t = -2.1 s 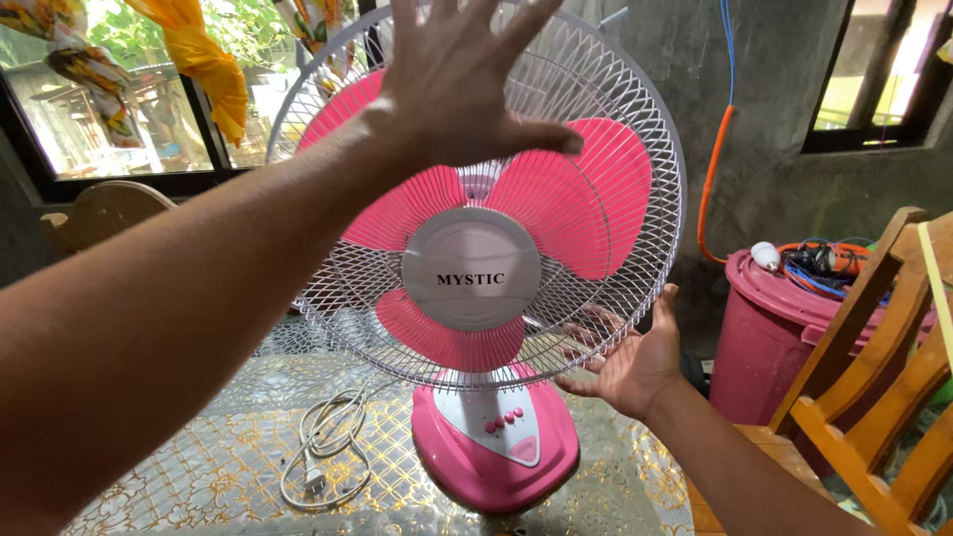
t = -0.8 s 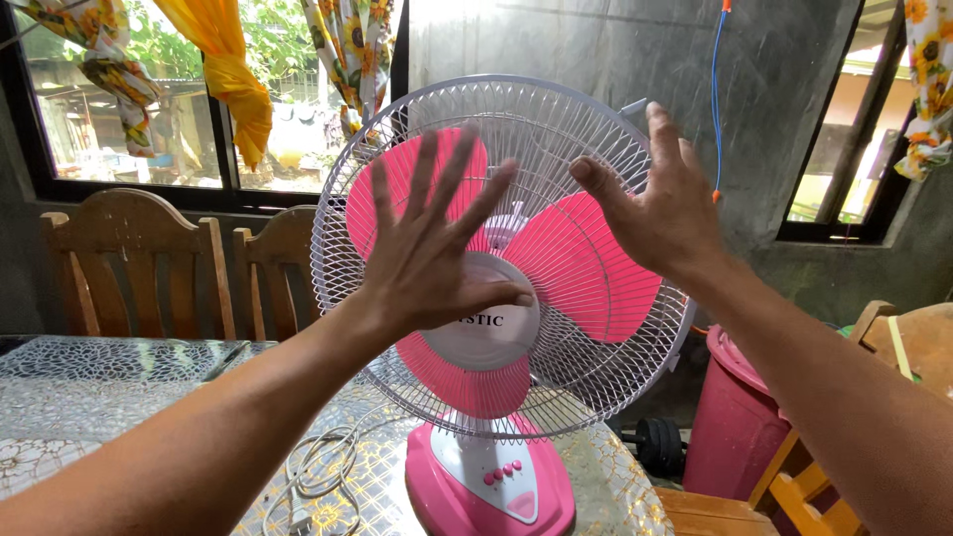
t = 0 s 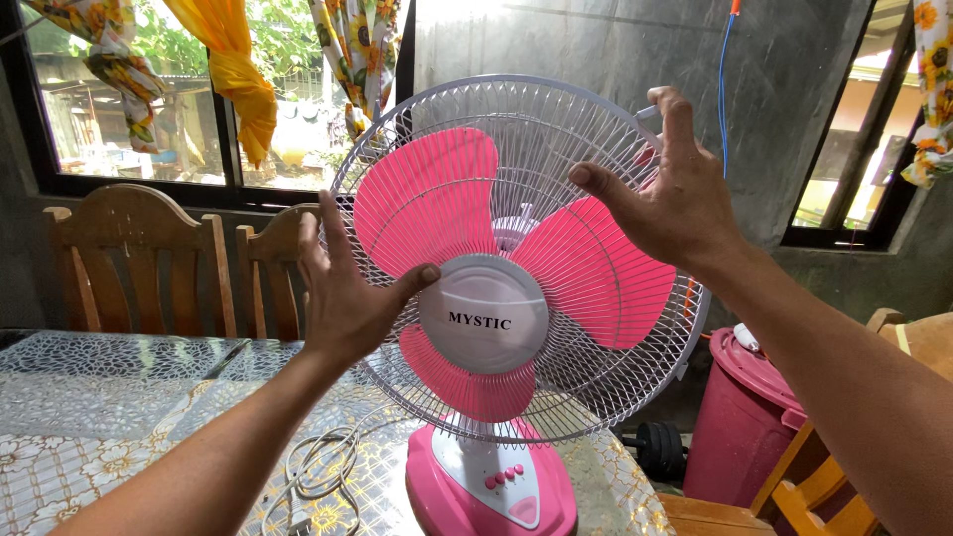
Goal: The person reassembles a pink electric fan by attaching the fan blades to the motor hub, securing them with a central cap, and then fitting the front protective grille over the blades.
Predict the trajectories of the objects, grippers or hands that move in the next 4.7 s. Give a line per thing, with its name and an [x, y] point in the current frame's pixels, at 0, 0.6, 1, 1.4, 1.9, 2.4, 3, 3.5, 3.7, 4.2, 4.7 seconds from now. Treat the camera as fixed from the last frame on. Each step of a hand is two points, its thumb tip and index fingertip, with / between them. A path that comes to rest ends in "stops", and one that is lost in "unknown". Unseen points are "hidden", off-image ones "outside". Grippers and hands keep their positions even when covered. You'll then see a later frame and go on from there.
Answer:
pink electric fan with wire grille: [485, 313] [487, 315] [494, 315] [491, 314] [490, 310] [487, 306] [502, 314] [515, 312] stops
left hand: [427, 274]/[321, 191] [318, 264]/[321, 272] [295, 305]/[332, 309] [359, 277]/[320, 312] [349, 274]/[341, 326] [341, 274]/[334, 328] [329, 296]/[338, 325] [313, 330]/[341, 324] [314, 334]/[345, 326] [313, 324]/[361, 321] [322, 275]/[388, 284]
right hand: [582, 183]/[660, 93] [587, 180]/[667, 94] [591, 177]/[670, 94] [583, 189]/[669, 99] [576, 186]/[668, 95] [579, 185]/[668, 100] [596, 187]/[665, 106] [627, 172]/[668, 111] [620, 144]/[671, 108] [463, 154]/[536, 74] [451, 100]/[524, 96]

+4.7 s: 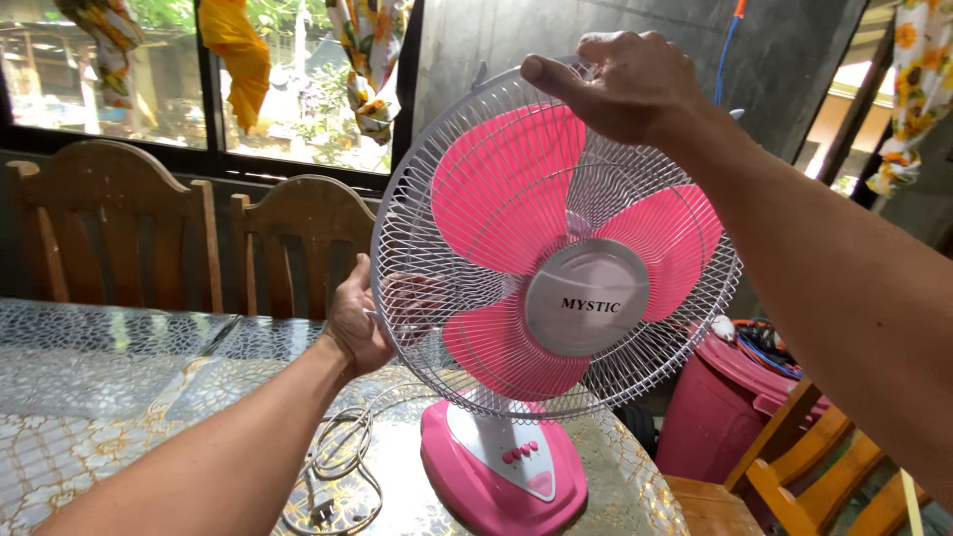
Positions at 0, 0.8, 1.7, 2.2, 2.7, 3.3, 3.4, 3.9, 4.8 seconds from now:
left hand: [359, 252]/[426, 264] [395, 253]/[434, 263] [345, 236]/[420, 261] [463, 293]/[391, 318] [467, 293]/[384, 306] [461, 298]/[402, 325] [459, 298]/[399, 324] [456, 300]/[391, 325] [557, 181]/[456, 65]
right hand: [531, 75]/[587, 77] [527, 63]/[594, 81] [535, 61]/[595, 75] [533, 59]/[593, 75] [524, 63]/[586, 73] [524, 65]/[579, 80] [526, 65]/[578, 79] [526, 68]/[577, 81] [537, 55]/[580, 78]

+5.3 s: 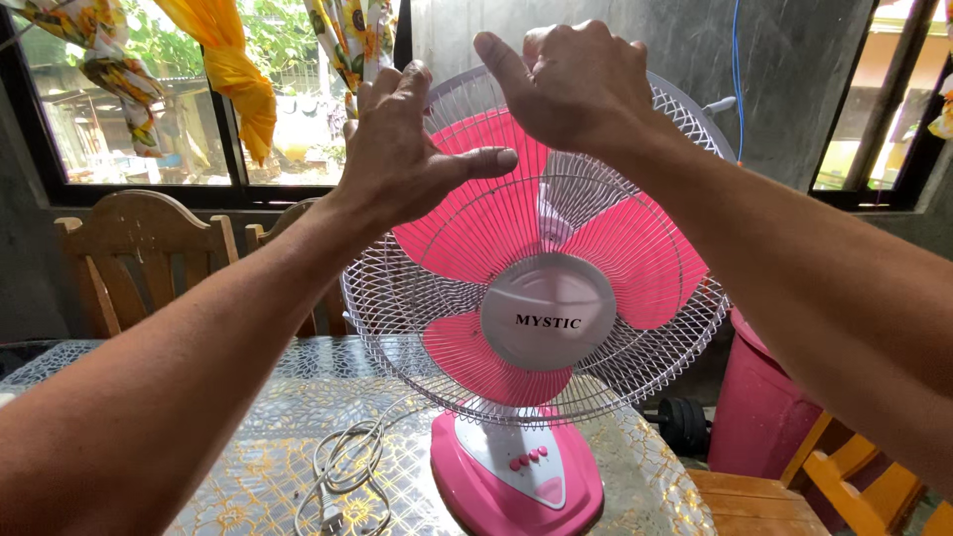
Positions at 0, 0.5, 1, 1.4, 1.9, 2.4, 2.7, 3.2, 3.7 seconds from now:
left hand: [512, 171]/[423, 79] [501, 176]/[401, 77] [493, 170]/[423, 80] [488, 169]/[430, 96] [476, 165]/[412, 87] [479, 154]/[402, 86] [482, 159]/[400, 86] [407, 204]/[321, 191] [501, 306]/[372, 219]
right hand: [485, 47]/[532, 88] [695, 31]/[709, 54] [704, 116]/[678, 157] [702, 121]/[677, 144] [663, 185]/[716, 60] [673, 159]/[704, 86] [687, 145]/[715, 114] [716, 198]/[725, 167] [623, 287]/[739, 217]

